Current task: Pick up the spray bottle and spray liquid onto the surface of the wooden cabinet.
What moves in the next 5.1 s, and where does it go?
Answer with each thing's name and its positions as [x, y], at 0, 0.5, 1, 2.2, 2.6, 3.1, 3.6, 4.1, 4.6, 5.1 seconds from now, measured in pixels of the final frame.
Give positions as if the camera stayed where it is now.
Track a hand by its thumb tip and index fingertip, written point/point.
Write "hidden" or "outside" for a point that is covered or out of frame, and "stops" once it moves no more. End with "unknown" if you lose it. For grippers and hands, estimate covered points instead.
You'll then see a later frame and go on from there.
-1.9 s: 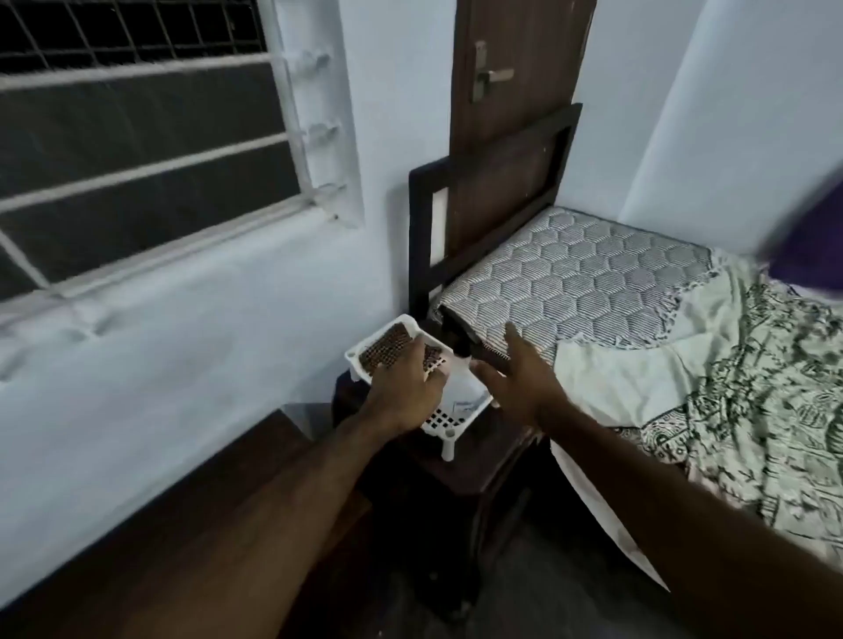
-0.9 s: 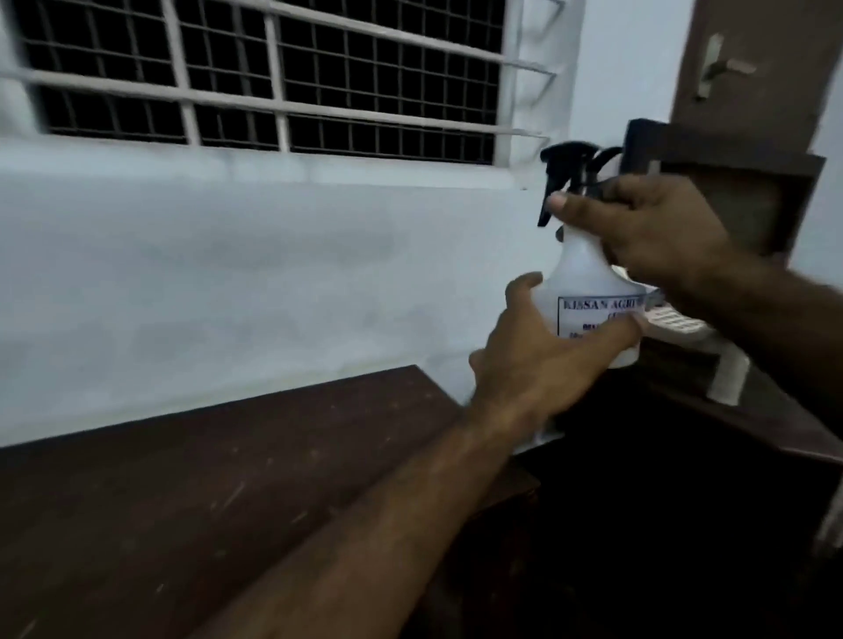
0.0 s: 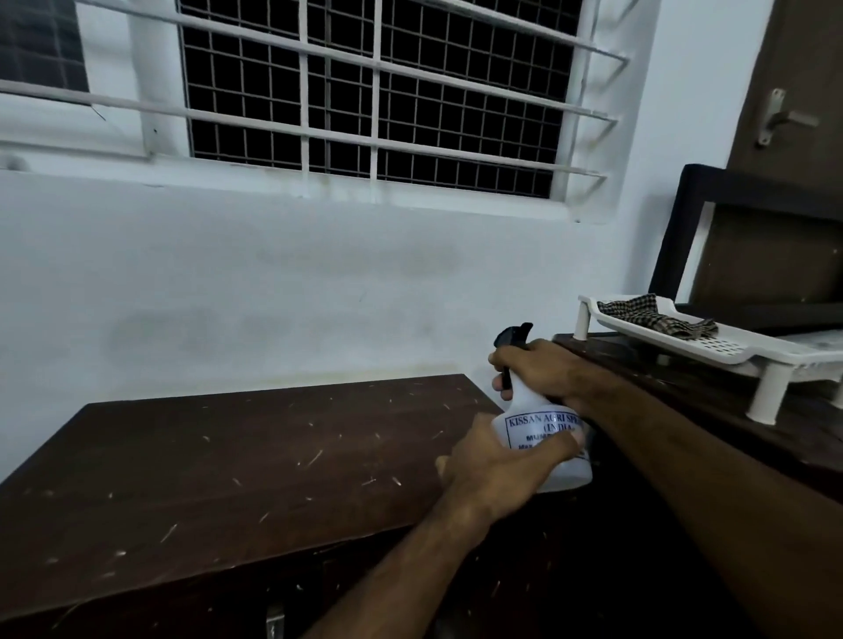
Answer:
white spray bottle with black trigger: [536, 416] [500, 407] [399, 400] [129, 477] [99, 586] outside outside outside outside outside
left hand: [586, 430]/[543, 434] [549, 420]/[514, 427] [441, 418]/[421, 431] [175, 495]/[125, 500] [172, 615]/[120, 547] outside outside outside outside outside
right hand: [491, 358]/[493, 380] [455, 353]/[461, 373] [352, 342]/[368, 358] [36, 400]/[63, 428] outside [17, 628]/outside outside [381, 582]/outside [484, 526]/[501, 548] [579, 541]/[568, 558]

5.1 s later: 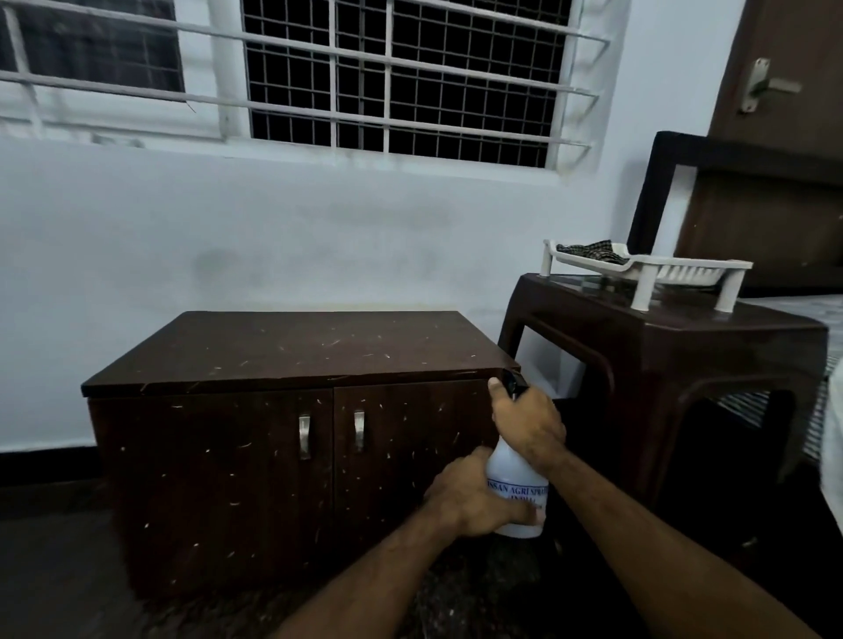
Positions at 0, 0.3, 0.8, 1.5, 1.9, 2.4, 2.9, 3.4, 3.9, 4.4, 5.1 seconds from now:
white spray bottle with black trigger: [514, 472] [501, 485] [415, 501] [281, 531] [217, 547] [164, 592] outside outside outside [265, 638] [330, 595]
left hand: [542, 515]/[506, 465] [528, 537]/[491, 479] [438, 551]/[407, 482] [304, 583]/[286, 488] [245, 589]/[230, 502] [192, 631]/[180, 540] outside/[181, 596] outside outside outside/[284, 598] outside/[347, 562]
right hand: [490, 373]/[496, 402] [483, 391]/[488, 415] [395, 401]/[402, 418] [240, 428]/[257, 446] [152, 447]/[175, 456] [93, 496]/[127, 496] [95, 558]/[126, 551] [147, 607]/[183, 596] [196, 586]/[231, 580] [234, 525]/[255, 525] [313, 483]/[323, 488]

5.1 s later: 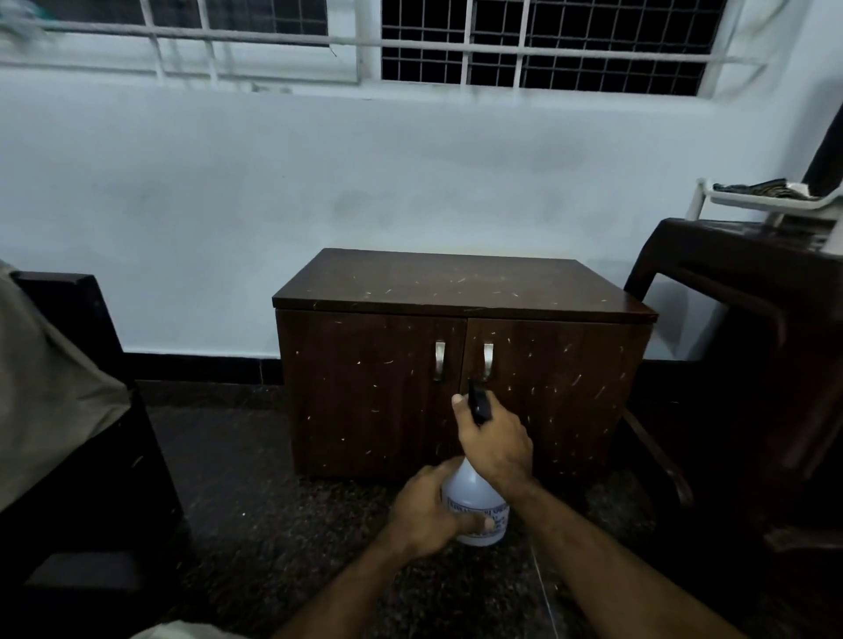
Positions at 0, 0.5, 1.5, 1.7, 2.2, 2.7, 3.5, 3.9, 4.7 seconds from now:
white spray bottle with black trigger: [473, 487] [512, 493] [487, 546] [488, 555] [508, 552] [539, 543] [598, 467] [626, 422] outside
left hand: [498, 524]/[484, 465] [536, 531]/[523, 478] [492, 584]/[490, 537] [486, 588]/[493, 536] [503, 586]/[513, 543] [535, 573]/[539, 526] [622, 508]/[589, 443] [646, 458]/[609, 400] [841, 130]/[818, 92]
right hand: [458, 396]/[462, 403] [496, 399]/[501, 417] [478, 464]/[487, 476] [491, 476]/[494, 489] [530, 462]/[530, 495] [571, 452]/[558, 484] [581, 370]/[583, 394] [595, 347]/[610, 349] outside

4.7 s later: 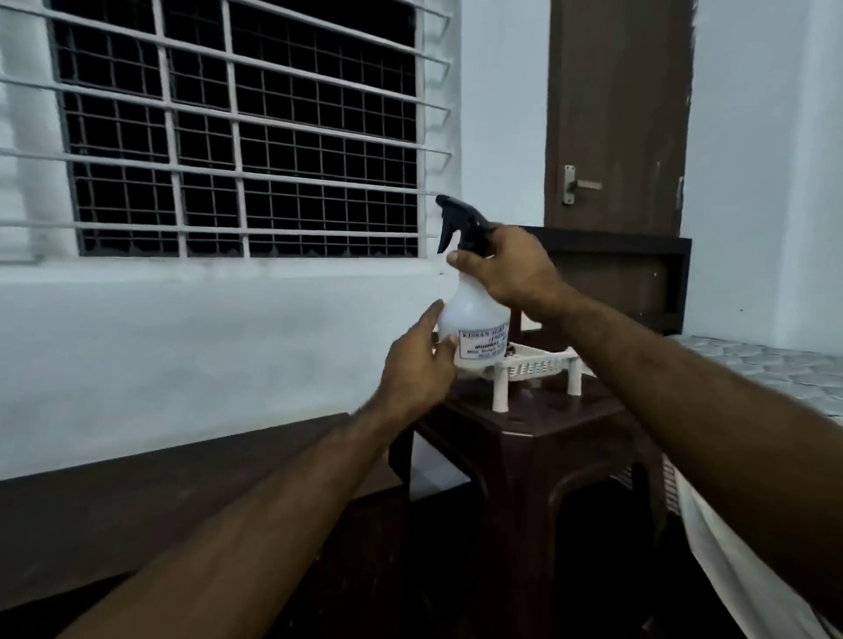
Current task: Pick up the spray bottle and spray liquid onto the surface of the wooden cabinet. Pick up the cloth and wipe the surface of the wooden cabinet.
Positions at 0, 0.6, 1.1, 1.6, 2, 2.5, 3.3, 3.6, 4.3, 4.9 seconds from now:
white spray bottle with black trigger: [474, 306] [528, 327] [535, 323] stops
checkered cloth: [510, 350] [510, 350] [454, 341] [456, 336] [397, 320] [290, 412] [346, 467] [339, 473] [331, 456] [320, 417]
left hand: [455, 331]/[438, 297] [480, 337]/[488, 327] [442, 342]/[448, 330] [428, 349]/[420, 324] [371, 307]/[375, 296] [300, 358]/[309, 363] [346, 482]/[347, 460] [343, 486]/[342, 461] [336, 464]/[332, 448] [320, 425]/[317, 415]
right hand: [447, 253]/[459, 251] [509, 291]/[517, 295] [467, 341]/[465, 333] [473, 324]/[466, 332] [440, 294]/[425, 299] [339, 409]/[336, 408] [369, 474]/[371, 470] [369, 472]/[378, 476] [349, 460]/[354, 449] [333, 421]/[337, 420]

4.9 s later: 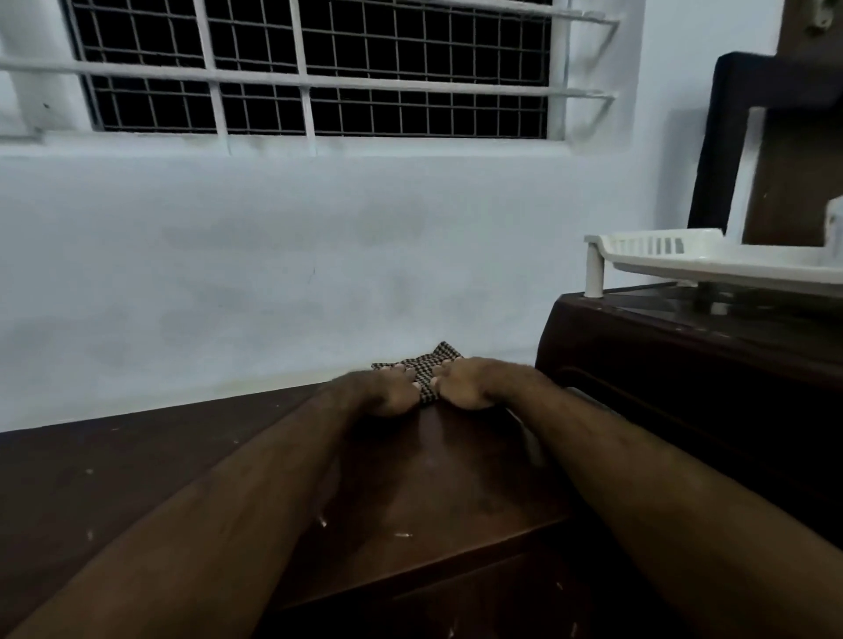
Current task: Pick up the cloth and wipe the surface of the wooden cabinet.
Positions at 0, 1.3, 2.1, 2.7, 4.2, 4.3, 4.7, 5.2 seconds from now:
checkered cloth: [424, 370] [486, 458] [428, 365] [419, 379] [343, 405] [347, 419] [349, 495] [341, 481]
left hand: [419, 382]/[411, 365] [494, 487]/[474, 447] [430, 378]/[414, 363] [417, 383]/[411, 368] unknown
right hand: [439, 376]/[441, 374] [516, 487]/[508, 457] [436, 370]/[436, 356] [438, 377]/[448, 375] [351, 415]/[362, 387] [352, 437]/[368, 404] [362, 534]/[378, 470] [347, 519]/[369, 459]

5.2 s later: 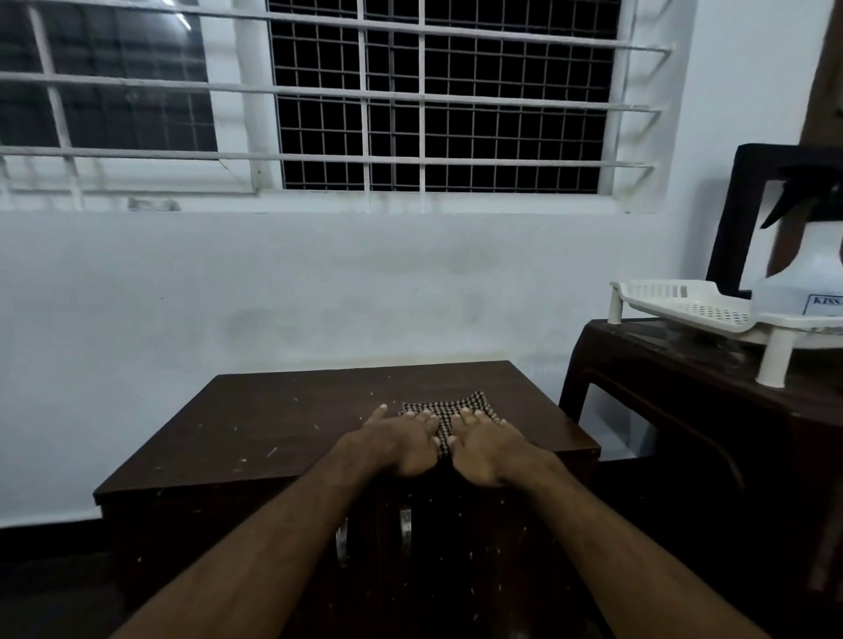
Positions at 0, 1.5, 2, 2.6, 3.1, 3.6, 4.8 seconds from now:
checkered cloth: [445, 418] [385, 371] [389, 368] [383, 419] [382, 421] [362, 422] [326, 422]
right hand: [450, 435]/[457, 410] [382, 381]/[396, 367] unknown

